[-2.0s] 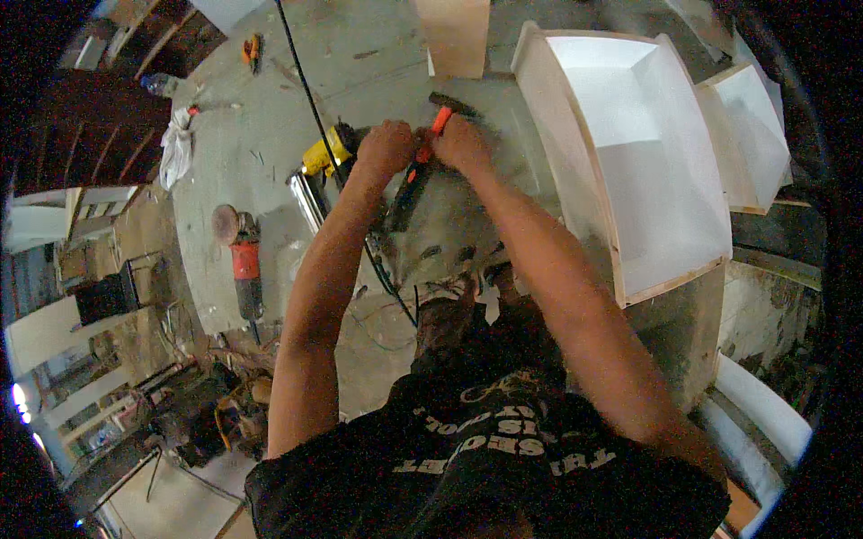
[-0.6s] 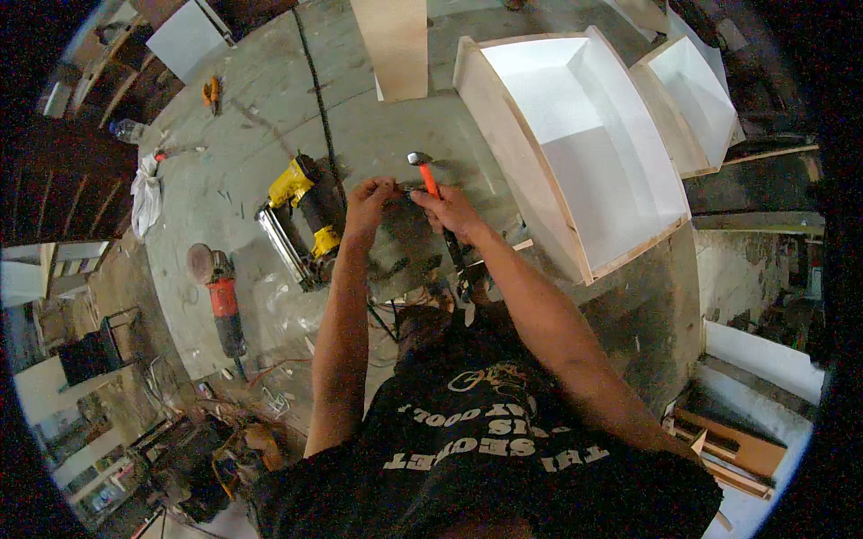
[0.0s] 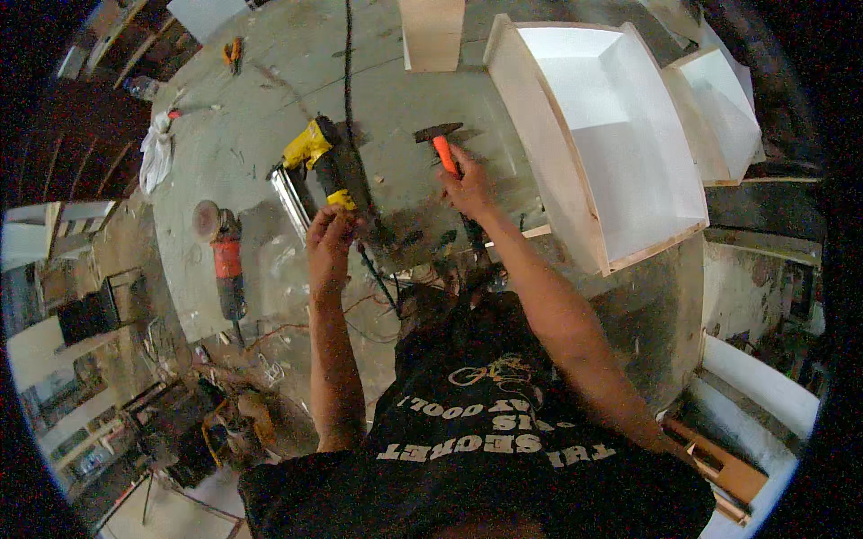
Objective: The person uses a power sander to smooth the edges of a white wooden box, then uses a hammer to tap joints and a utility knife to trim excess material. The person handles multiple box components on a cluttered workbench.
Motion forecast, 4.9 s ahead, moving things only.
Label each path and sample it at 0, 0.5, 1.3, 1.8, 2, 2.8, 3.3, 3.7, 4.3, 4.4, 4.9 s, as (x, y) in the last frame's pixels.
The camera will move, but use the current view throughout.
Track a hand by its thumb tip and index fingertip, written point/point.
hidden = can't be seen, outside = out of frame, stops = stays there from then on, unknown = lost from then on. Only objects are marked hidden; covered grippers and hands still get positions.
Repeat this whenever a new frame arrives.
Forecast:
hammer with orange and black handle: (454, 175) (461, 185) (476, 209) (476, 209) (476, 209) (476, 209) (471, 200) (466, 194) (458, 183) (464, 188) (493, 307)
white extension socket with orange cord: hidden hidden (400, 274) (400, 274) (400, 274) (347, 444) (224, 25) (269, 39) (255, 96) stops
left hand: (339, 215)/(342, 209) (347, 314)/(349, 308) (373, 440)/(374, 441) (389, 460)/(389, 459) (395, 475)/(396, 475) (387, 433)/(392, 435) (386, 448)/(390, 449) (421, 439)/(425, 441) (385, 423)/(385, 421) (372, 421)/(367, 418) (368, 408)/(360, 390)
right hand: (436, 175)/(443, 151) (484, 249)/(483, 222) (493, 359)/(493, 348) (432, 296)/(434, 293) (417, 278)/(420, 274) (383, 417)/(400, 413) outside (235, 8)/(245, 8) (464, 179)/(477, 153) (471, 200)/(485, 175) (465, 311)/(480, 283)

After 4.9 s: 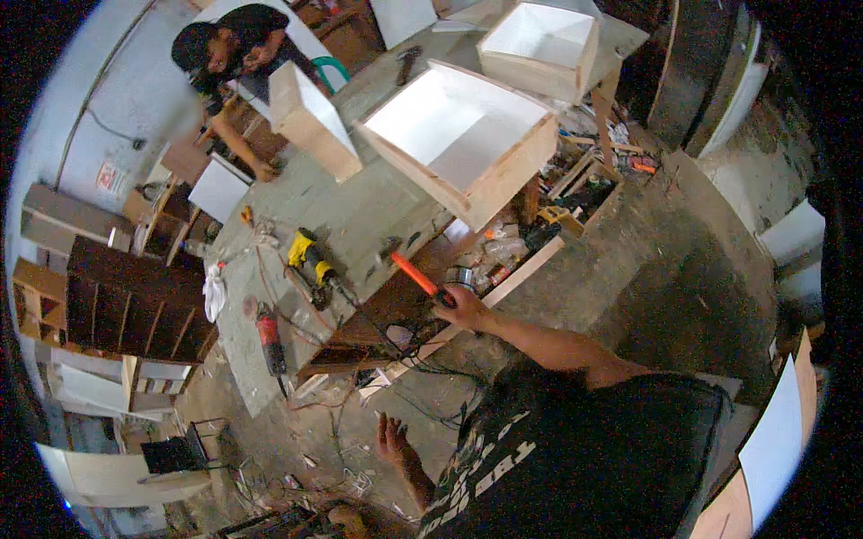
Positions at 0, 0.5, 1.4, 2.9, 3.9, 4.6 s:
hammer with orange and black handle: (419, 278) (544, 274) (516, 273) (493, 250) (501, 242) (500, 238)
small metal nails: hidden hidden (473, 171) (486, 191) stops
left hand: (388, 423)/(382, 413) (439, 180)/(444, 171) (480, 177)/(489, 171) (484, 190)/(491, 188) (482, 188)/(497, 187) (483, 186)/(508, 180)
right hand: (433, 310)/(436, 286) (546, 307)/(546, 299) (493, 298)/(501, 288) (477, 255)/(465, 259) (480, 249)/(485, 243) (477, 246)/(477, 246)

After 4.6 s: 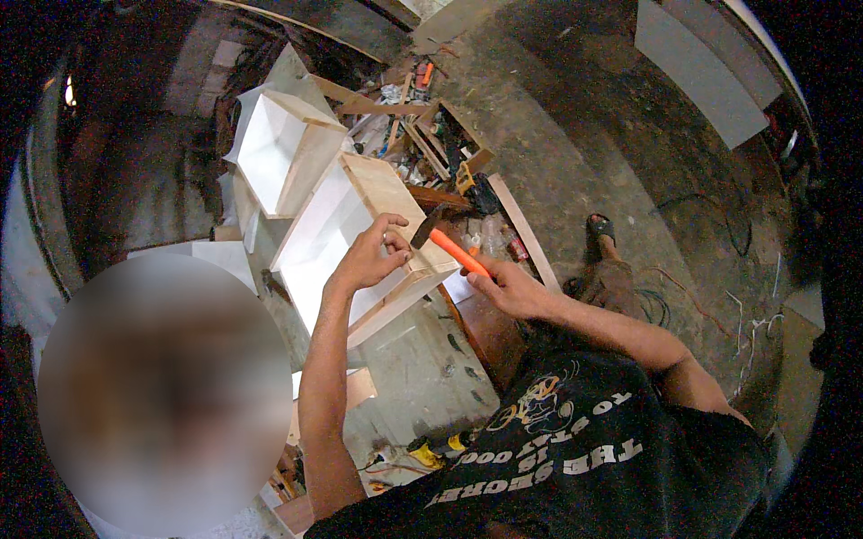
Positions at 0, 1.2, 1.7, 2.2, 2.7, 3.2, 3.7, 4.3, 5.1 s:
hammer with orange and black handle: (460, 256) (464, 245) (460, 252) (458, 266) (461, 273) (482, 254) (470, 275) (467, 278) (472, 272)
left hand: (406, 255)/(404, 225) (388, 232)/(380, 229) (393, 232)/(400, 243) (394, 236)/(401, 243) (393, 235)/(399, 240) (378, 236)/(406, 261) (388, 234)/(401, 259) (388, 236)/(403, 259) (387, 238)/(406, 253)
right hand: (470, 279)/(471, 278) (475, 268)/(477, 269) (473, 272)/(475, 273) (472, 286)/(476, 284) (474, 291)/(479, 291) (486, 280)/(485, 275) (482, 298)/(482, 295) stops

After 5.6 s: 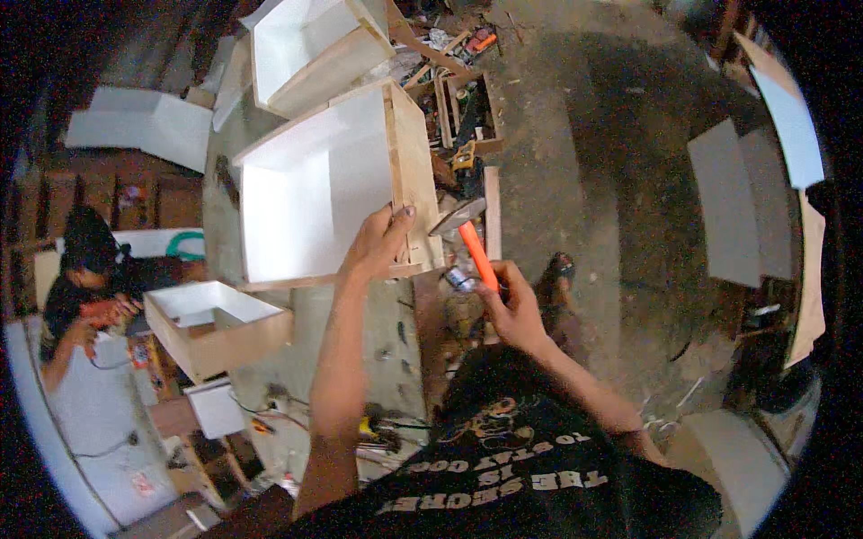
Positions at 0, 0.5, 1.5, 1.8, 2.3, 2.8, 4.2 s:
hammer with orange and black handle: (477, 253) (460, 221) (544, 271) (462, 351) (388, 364) (378, 373) (372, 361)
orange-handled pliers: (260, 426) (260, 426) (260, 426) (260, 426) (260, 426) hidden (449, 254)
left hand: (408, 207)/(404, 225) (438, 218)/(437, 210) (458, 235)/(441, 217) (325, 402)/(319, 401) (275, 403)/(276, 412) (256, 390)/(255, 395) (389, 206)/(383, 230)
right hand: (484, 280)/(484, 266) (445, 242)/(450, 249) (536, 258)/(541, 273) (475, 354)/(475, 341) (427, 355)/(403, 344) (416, 359)/(393, 351) (455, 295)/(454, 267)

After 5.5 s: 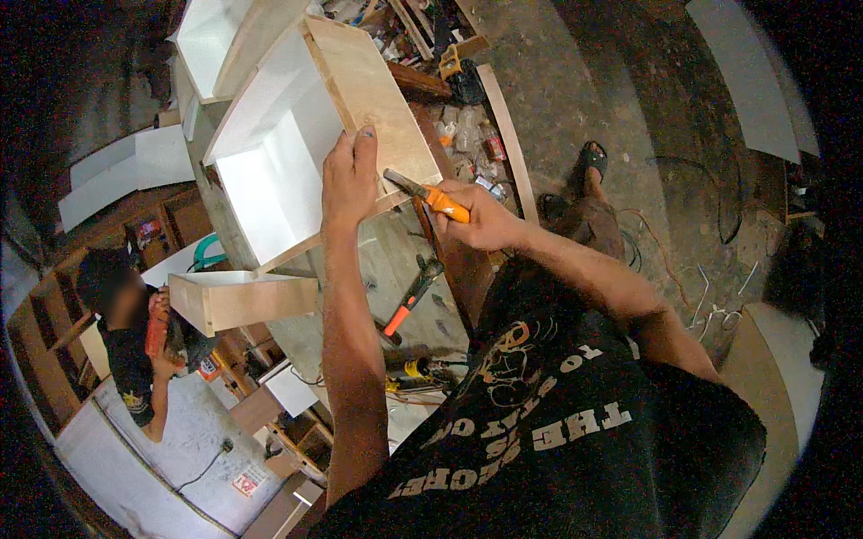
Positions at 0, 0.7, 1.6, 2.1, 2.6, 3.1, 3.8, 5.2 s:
orange-handled pliers: (431, 198) (473, 189) (565, 116) (556, 11) (486, 24) (446, 98) (394, 81) hidden
left hand: (367, 128)/(369, 139) (385, 136)/(376, 138) (408, 168)/(381, 158) (411, 184)/(388, 178) (418, 183)/(371, 190) (404, 186)/(366, 189) (436, 196)/(427, 201) (378, 281)/(369, 275)
right hand: (445, 224)/(440, 219) (464, 213)/(458, 207) (568, 152)/(567, 150) (578, 37)/(585, 39) (515, 42)/(515, 39) (487, 114)/(488, 109) (402, 65)/(386, 81) (313, 155)/(312, 167)

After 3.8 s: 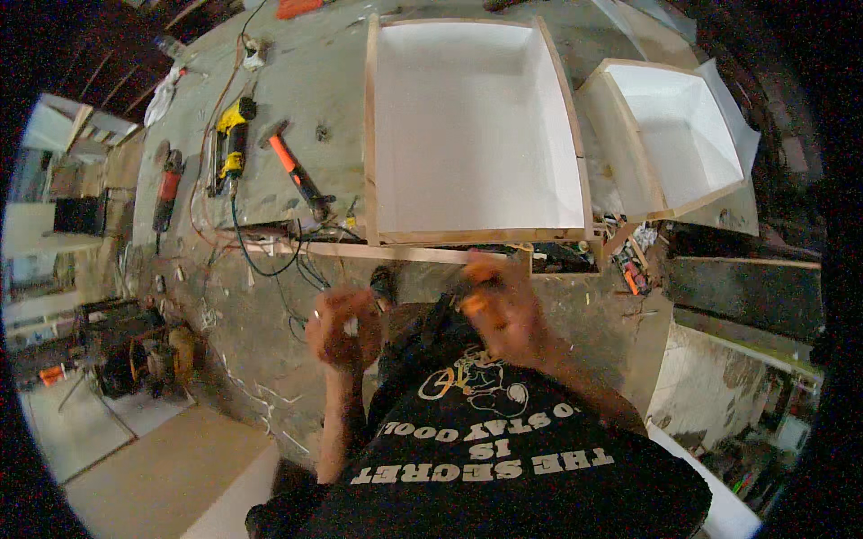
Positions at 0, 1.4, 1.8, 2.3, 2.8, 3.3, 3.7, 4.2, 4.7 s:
left hand: (364, 293)/(361, 291) (310, 198)/(319, 185) (314, 207)/(324, 194) (302, 219)/(311, 204) (378, 219)/(383, 208) (380, 215)/(383, 207) (373, 220)/(379, 208) (378, 241)/(387, 232) (363, 262)/(373, 256)
right hand: (476, 305)/(471, 287) (447, 186)/(438, 175) (409, 197)/(413, 190) (395, 201)/(395, 185) (395, 188)/(394, 175) (366, 189)/(384, 173) (369, 181)/(393, 167) (366, 190)/(384, 171) (378, 184)/(397, 167)

